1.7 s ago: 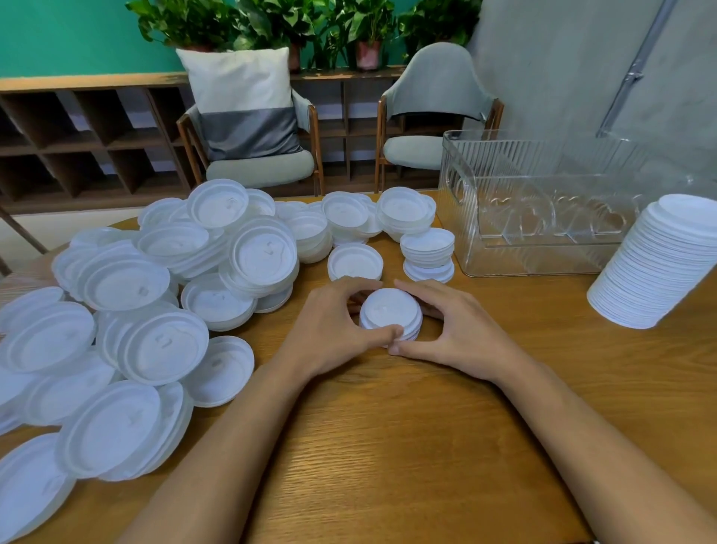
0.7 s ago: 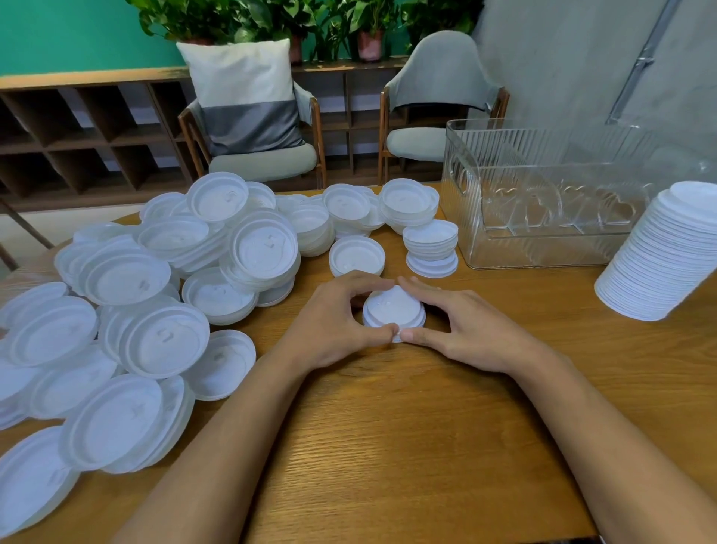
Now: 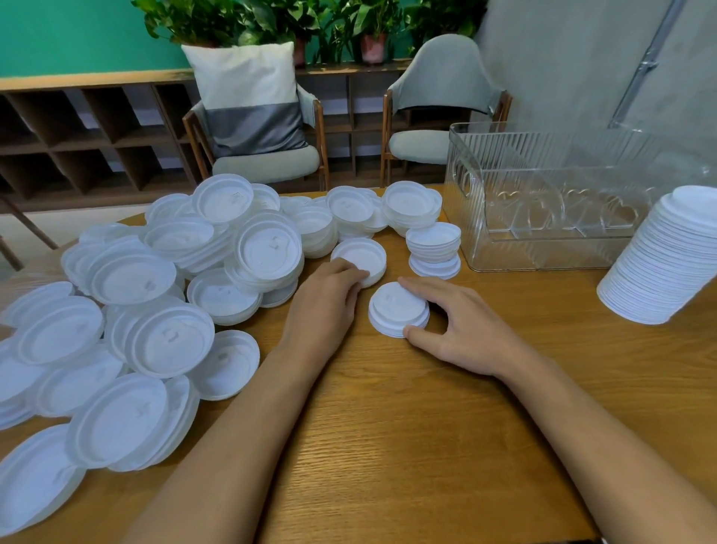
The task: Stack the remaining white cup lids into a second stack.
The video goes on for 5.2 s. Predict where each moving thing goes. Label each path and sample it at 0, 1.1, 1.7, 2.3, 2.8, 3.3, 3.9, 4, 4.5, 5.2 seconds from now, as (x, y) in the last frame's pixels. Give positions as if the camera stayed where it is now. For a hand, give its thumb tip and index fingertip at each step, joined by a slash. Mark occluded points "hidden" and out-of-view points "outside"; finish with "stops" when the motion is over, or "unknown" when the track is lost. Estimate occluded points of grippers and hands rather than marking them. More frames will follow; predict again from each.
white cup lid: (360, 258) (397, 298) (396, 303) (399, 302) (398, 301) hidden hidden hidden hidden hidden
white cup lid: hidden (344, 262) (344, 262) (343, 262) (349, 263) (382, 272) (391, 299) (390, 295) (393, 299) (395, 304)
left hand: (355, 286)/(364, 271) (388, 282)/(385, 271) (409, 324)/(389, 276) (349, 293)/(352, 273) (360, 289)/(343, 284) (362, 263)/(367, 235) (418, 321)/(397, 275) (401, 321)/(396, 260) (407, 319)/(390, 253) (410, 325)/(398, 259)
right hand: (406, 328)/(400, 274) (395, 337)/(395, 265) (393, 341)/(400, 267) (395, 333)/(404, 268) (395, 333)/(404, 269) (395, 333)/(406, 249) (394, 340)/(394, 266) (393, 340)/(395, 262) (394, 340)/(396, 265) (392, 342)/(402, 267)

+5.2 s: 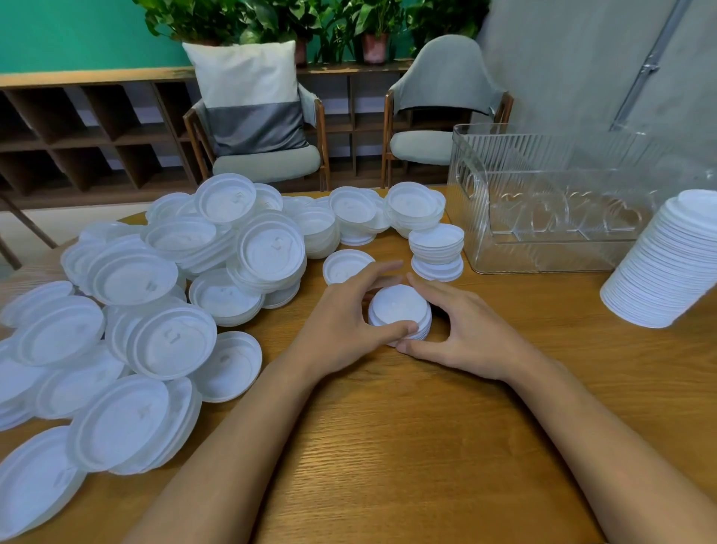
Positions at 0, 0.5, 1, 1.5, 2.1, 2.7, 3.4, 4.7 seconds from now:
white cup lid: (348, 267) (348, 267) (350, 269) (377, 262) (396, 304) (396, 305) (407, 299) hidden
white cup lid: hidden hidden hidden hidden (346, 269) (346, 269) (346, 272) (394, 295)
left hand: (414, 327)/(402, 261) (406, 302)/(393, 267) (352, 291)/(348, 289) (357, 258)/(359, 234) (412, 315)/(398, 281) (411, 326)/(397, 274) (350, 292)/(361, 275) (401, 317)/(392, 253)

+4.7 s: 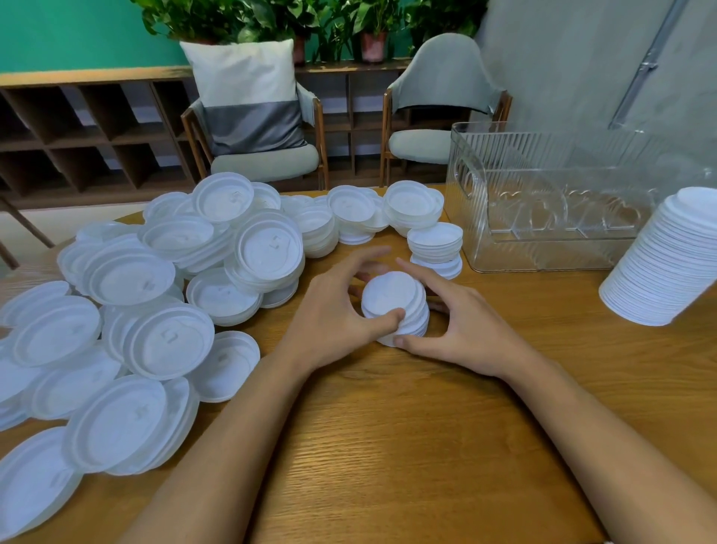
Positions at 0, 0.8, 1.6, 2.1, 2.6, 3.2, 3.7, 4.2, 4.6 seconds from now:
short stack of white cup lids: (397, 313) (398, 314) (453, 310) (472, 301) (464, 307) (462, 312) (461, 317) (454, 314) (453, 316)
white cup lid: (392, 294) (396, 303) (455, 299) (474, 290) (466, 297) hidden hidden hidden hidden
nested white cup lids: (435, 238) (435, 238) (435, 238) (437, 237) (394, 254) (433, 272) (446, 289) (453, 297) (452, 301)
left hand: (400, 316)/(390, 251) (410, 327)/(400, 260) (398, 280)/(404, 258) (418, 261)/(425, 247) (394, 280)/(389, 273) (418, 271)/(412, 247) (472, 307)/(434, 261) (473, 315)/(446, 271) (466, 318)/(444, 255)
right hand: (396, 341)/(396, 259) (393, 347)/(403, 264) (448, 323)/(457, 266) (459, 315)/(470, 267) (455, 323)/(462, 272) (446, 331)/(465, 250) (445, 335)/(454, 265) (446, 338)/(451, 270) (447, 338)/(451, 270)

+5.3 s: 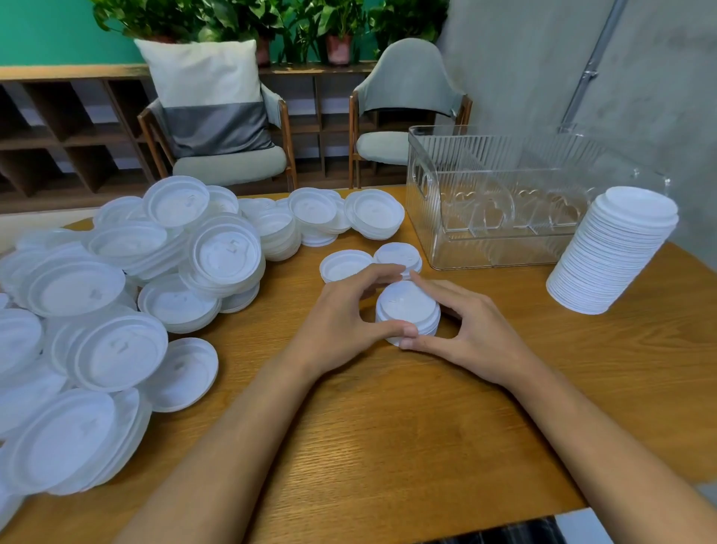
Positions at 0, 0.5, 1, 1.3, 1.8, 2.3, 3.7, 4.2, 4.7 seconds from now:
white cup lid: (346, 266) (352, 268) (384, 265) (401, 303) (405, 299) (406, 299) (411, 294) hidden hidden
white cup lid: hidden hidden (345, 267) (345, 267) (345, 267) (345, 267) (363, 259) (404, 264) (410, 287)
left hand: (413, 326)/(403, 272) (348, 288)/(358, 272) (359, 256)/(366, 235) (388, 283)/(388, 259) (404, 318)/(402, 254) (396, 323)/(400, 255) (362, 276)/(360, 275) (383, 279)/(377, 255) (407, 312)/(398, 259)
right hand: (404, 344)/(409, 270) (403, 335)/(413, 266) (403, 331)/(420, 247) (400, 340)/(399, 275) (400, 340)/(404, 270) (401, 339)/(408, 264) (404, 327)/(415, 266) (406, 323)/(429, 241) (404, 331)/(410, 261)

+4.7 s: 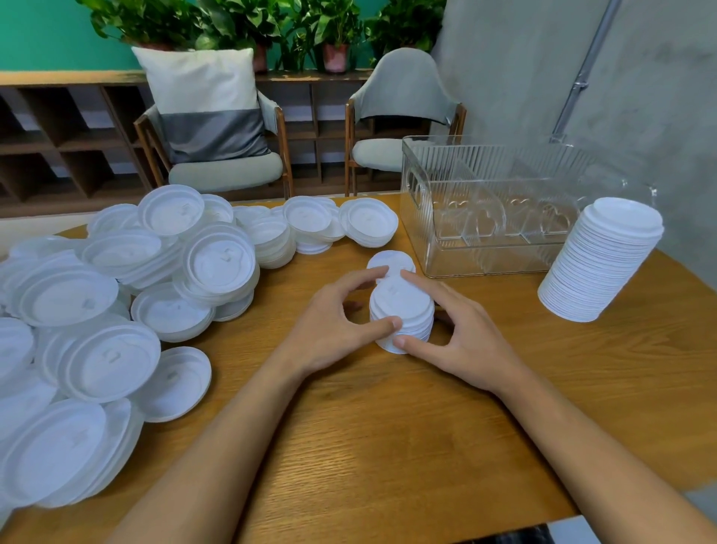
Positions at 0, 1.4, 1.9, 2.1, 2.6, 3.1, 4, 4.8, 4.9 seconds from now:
short stack of white cup lids: (403, 321) (427, 301) (420, 305) (419, 306) (403, 318) (405, 316) (418, 301) stops
white cup lid: (401, 298) (426, 289) (415, 293) (414, 294) hidden hidden hidden hidden hidden
white cup lid: (391, 264) (385, 271) (362, 293) (357, 284) (400, 297) (404, 302) (418, 288) stops
left hand: (400, 321)/(391, 268) (378, 297)/(386, 263) (380, 305)/(354, 294) (368, 296)/(354, 271) (391, 324)/(403, 258) (402, 324)/(398, 255) (361, 275)/(365, 250) (383, 251)/(384, 208) (378, 256)/(377, 212)
right hand: (397, 340)/(403, 271) (414, 322)/(432, 267) (407, 322)/(425, 268) (407, 324)/(425, 265) (397, 337)/(404, 268) (399, 338)/(408, 266) (405, 323)/(425, 259) stops

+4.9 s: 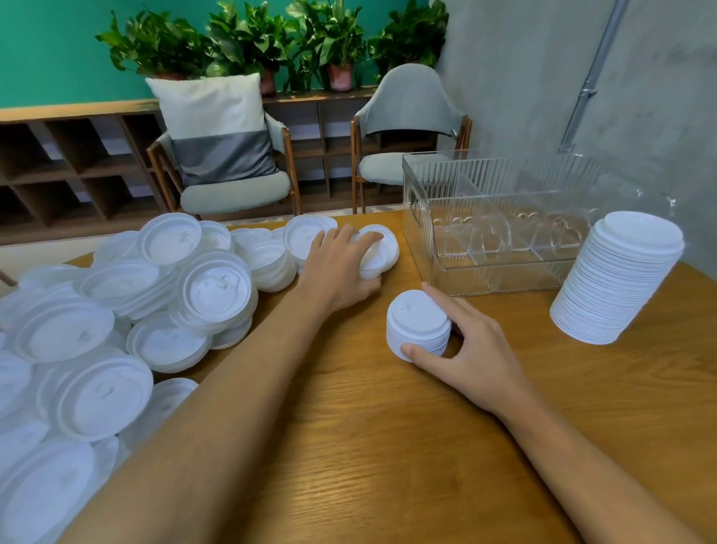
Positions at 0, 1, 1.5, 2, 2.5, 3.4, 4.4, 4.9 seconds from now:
short stack of white cup lids: (418, 326) (411, 332) (409, 335) (410, 346) (399, 349) (396, 349) (404, 343) (405, 342)
nested white cup lids: (370, 254) (342, 313) (355, 290) (390, 309) (395, 333) (393, 334) (401, 329) (404, 328)
white cup lid: hidden hidden (326, 326) (326, 326) (326, 326) (326, 326) (333, 318) (344, 301)
left hand: (379, 277)/(377, 231) (345, 325)/(346, 320) (359, 311)/(348, 309) (382, 328)/(369, 283) (388, 354)/(390, 295) (414, 358)/(384, 317) (350, 328)/(355, 310) (337, 295)/(333, 265)
right hand: (405, 350)/(423, 281) (399, 359)/(415, 286) (398, 356)/(412, 289) (398, 356)/(413, 277) (395, 370)/(398, 298) (392, 383)/(397, 298) (396, 370)/(405, 293) (396, 362)/(411, 280)

